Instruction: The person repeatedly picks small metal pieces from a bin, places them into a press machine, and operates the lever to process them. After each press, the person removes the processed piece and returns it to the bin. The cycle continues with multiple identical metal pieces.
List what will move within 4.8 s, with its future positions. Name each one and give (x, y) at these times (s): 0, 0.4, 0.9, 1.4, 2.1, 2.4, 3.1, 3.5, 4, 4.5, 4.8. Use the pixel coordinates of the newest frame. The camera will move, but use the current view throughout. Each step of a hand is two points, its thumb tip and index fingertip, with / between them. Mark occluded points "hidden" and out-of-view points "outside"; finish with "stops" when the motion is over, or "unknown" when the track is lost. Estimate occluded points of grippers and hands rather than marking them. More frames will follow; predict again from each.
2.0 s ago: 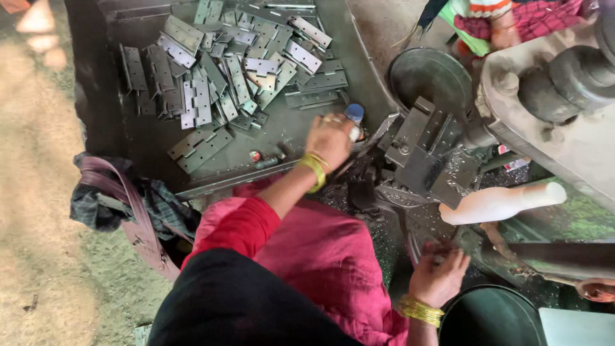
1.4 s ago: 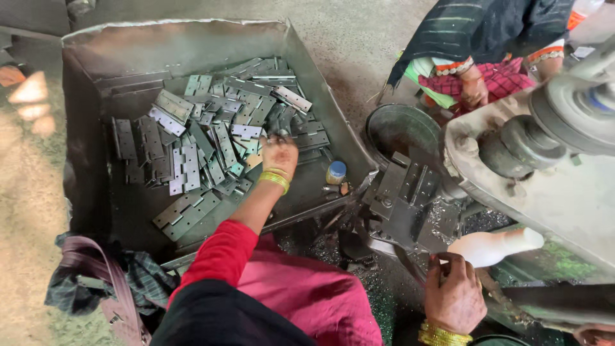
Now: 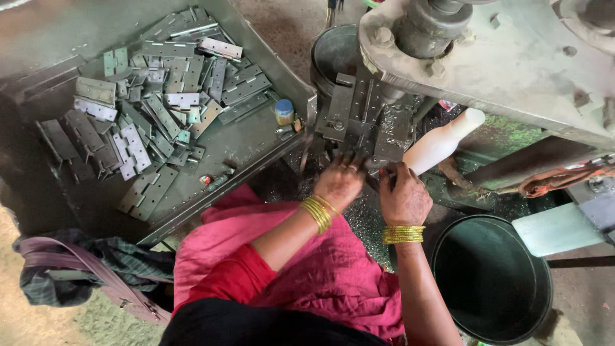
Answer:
bent metal press lever: (373, 183) (367, 191) (365, 207) (362, 212) (361, 211) (359, 218) (368, 199) (365, 195) (362, 207) (360, 217) (361, 214)
steel butt hinge: (359, 144) (356, 105) (359, 107) (359, 106) (355, 98) (361, 88) (360, 95) (360, 102) (354, 112) (360, 108) (354, 101)
left hand: (356, 169)/(364, 156) (351, 155)/(354, 140) (352, 152)/(353, 138) (356, 141)/(354, 127) (349, 133)/(353, 116) (357, 126)/(356, 110) (368, 137)/(368, 126) (349, 156)/(348, 140) (343, 143)/(342, 133) (352, 133)/(354, 114) (345, 134)/(345, 124)
right hand: (383, 172)/(392, 170) (371, 201)/(382, 194) (363, 226)/(372, 225) (365, 234)/(374, 228) (363, 236)/(372, 232) (351, 238)/(361, 231) (377, 191)/(386, 185) (368, 208)/(379, 197) (364, 230)/(372, 223) (363, 236)/(370, 230) (365, 236)/(371, 230)

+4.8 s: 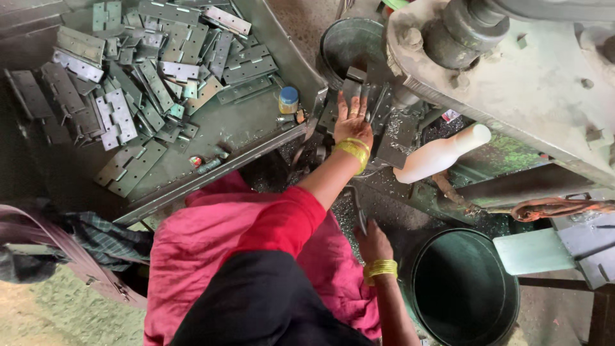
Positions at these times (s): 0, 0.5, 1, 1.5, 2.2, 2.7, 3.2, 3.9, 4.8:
bent metal press lever: (358, 211) (356, 211) (371, 193) (373, 187) (373, 188) (359, 213) (355, 215) (359, 210) (374, 205)
steel butt hinge: (373, 96) (375, 92) (230, 52) hidden hidden hidden hidden hidden hidden
steel butt hinge: hidden hidden hidden (262, 102) (372, 107) (380, 97) (376, 102) (370, 98) (380, 98)
left hand: (359, 130)/(358, 119) (371, 114)/(368, 99) (255, 84)/(245, 62) (256, 97)/(251, 104) (358, 141)/(364, 124) (364, 147)/(367, 134) (362, 140)/(365, 121) (359, 123)/(361, 105) (392, 135)/(386, 132)
right hand: (360, 234)/(367, 228) (358, 226)/(363, 225) (389, 193)/(402, 190) (392, 179)/(402, 178) (387, 188)/(396, 184) (355, 229)/(363, 228) (355, 226)/(364, 223) (359, 232)/(367, 232) (384, 200)/(392, 194)

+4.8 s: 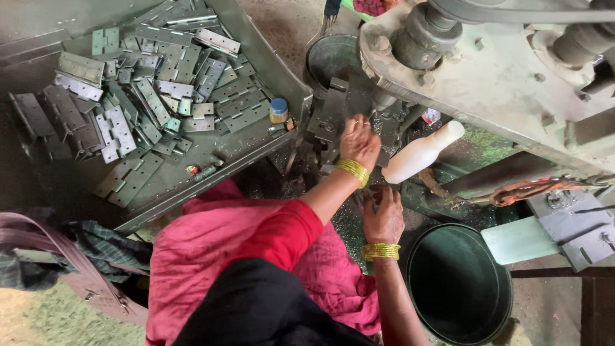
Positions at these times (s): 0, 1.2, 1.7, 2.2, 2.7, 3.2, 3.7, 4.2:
bent metal press lever: (359, 202) (347, 216) (344, 215) (355, 223) (350, 187) (350, 188) (355, 198) (354, 209)
steel butt hinge: (358, 104) (353, 110) (353, 108) (352, 113) (253, 114) (237, 116) stops
steel butt hinge: hidden hidden hidden hidden hidden (305, 121) (354, 107) (358, 104)
left hand: (372, 136)/(366, 135) (349, 145)/(347, 132) (341, 138)/(338, 146) (358, 129)/(356, 115) (235, 104)/(235, 107) (285, 137)/(296, 124) (344, 152)/(346, 145) (349, 144)/(346, 145)
right hand: (368, 196)/(375, 191) (348, 230)/(354, 227) (348, 232)/(351, 234) (363, 233)/(354, 249) (364, 185)/(385, 179) (361, 190)/(376, 182) (356, 214)/(368, 206) (351, 229)/(361, 225)

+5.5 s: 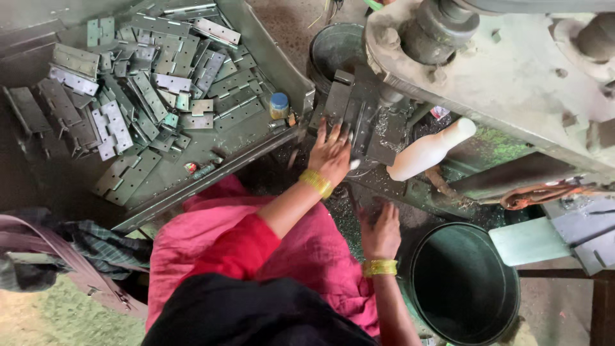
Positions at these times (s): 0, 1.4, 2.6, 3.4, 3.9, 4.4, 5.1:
bent metal press lever: (354, 204) (353, 203) (352, 214) (356, 195) (361, 197) (361, 192) (359, 198)
steel butt hinge: (357, 115) (359, 105) (354, 112) (244, 108) hidden hidden hidden
steel butt hinge: hidden hidden hidden hidden (243, 108) (248, 103) (361, 105)
left hand: (349, 157)/(349, 131) (351, 136)/(353, 118) (339, 129)/(340, 115) (252, 131)/(235, 106) (249, 137)/(219, 106) (242, 122)/(240, 115) (355, 151)/(355, 129)
right hand: (363, 211)/(383, 206) (358, 223)/(364, 224) (351, 229)/(357, 228) (372, 190)/(385, 183) (374, 196)/(387, 187) (375, 195)/(387, 187) (359, 213)/(371, 204)

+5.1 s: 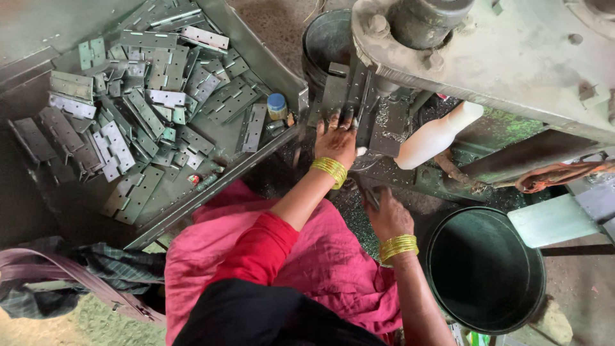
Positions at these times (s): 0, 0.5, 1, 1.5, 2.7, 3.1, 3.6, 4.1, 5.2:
bent metal press lever: (365, 190) (365, 194) (356, 209) (353, 203) (361, 193) (371, 198) (361, 183) (364, 187) (360, 208)
steel butt hinge: (357, 94) (357, 84) (354, 92) (354, 82) (351, 112) (357, 93) (355, 102) (347, 121) (353, 104)
left hand: (356, 143)/(354, 120) (349, 132)/(343, 125) (351, 141)/(346, 127) (348, 135)/(340, 123) (343, 142)/(345, 124) (379, 125)/(376, 116) (344, 147)/(343, 137) (357, 152)/(351, 134) (350, 132)/(349, 118)
right hand: (366, 206)/(378, 196) (364, 219)/(374, 217) (356, 222)/(367, 218) (358, 220)/(362, 217) (381, 201)/(390, 184) (383, 175)/(393, 169) (372, 191)/(379, 177) (367, 188)/(379, 179) (361, 227)/(371, 225)

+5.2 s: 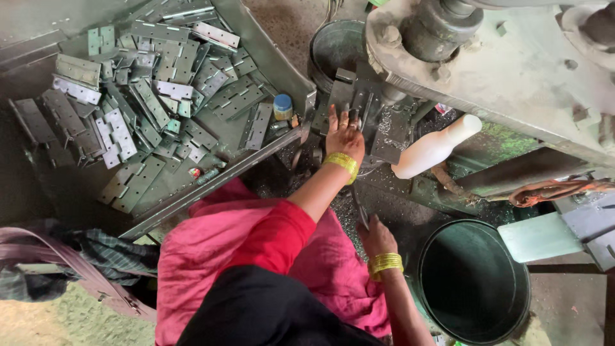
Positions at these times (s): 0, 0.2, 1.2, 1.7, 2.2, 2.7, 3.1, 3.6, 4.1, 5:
bent metal press lever: (359, 210) (354, 212) (360, 196) (369, 194) (363, 201) (363, 204) (357, 208) (353, 206) (358, 201) (366, 209)
steel butt hinge: (361, 106) (365, 98) (230, 97) stops
folded steel butt hinge: (257, 126) (257, 126) (255, 117) (278, 121) (352, 115) (358, 95) (362, 94) (357, 88) (357, 85) (363, 91)
left hand: (355, 134)/(355, 120) (359, 130)/(359, 116) (245, 119)/(244, 122) (273, 123)/(271, 110) (358, 157)/(355, 144) (355, 151)/(350, 143) (352, 147)/(354, 132) (349, 140)/(349, 127) (353, 134)/(352, 119) (360, 132)/(358, 113)
right hand: (359, 228)/(369, 227) (357, 227)/(366, 226) (377, 199)/(389, 193) (386, 194)/(395, 189) (357, 208)/(372, 198) (354, 216)/(370, 203) (354, 225)/(365, 223) (352, 221)/(360, 221) (355, 219)/(365, 221) (369, 214)/(388, 207)

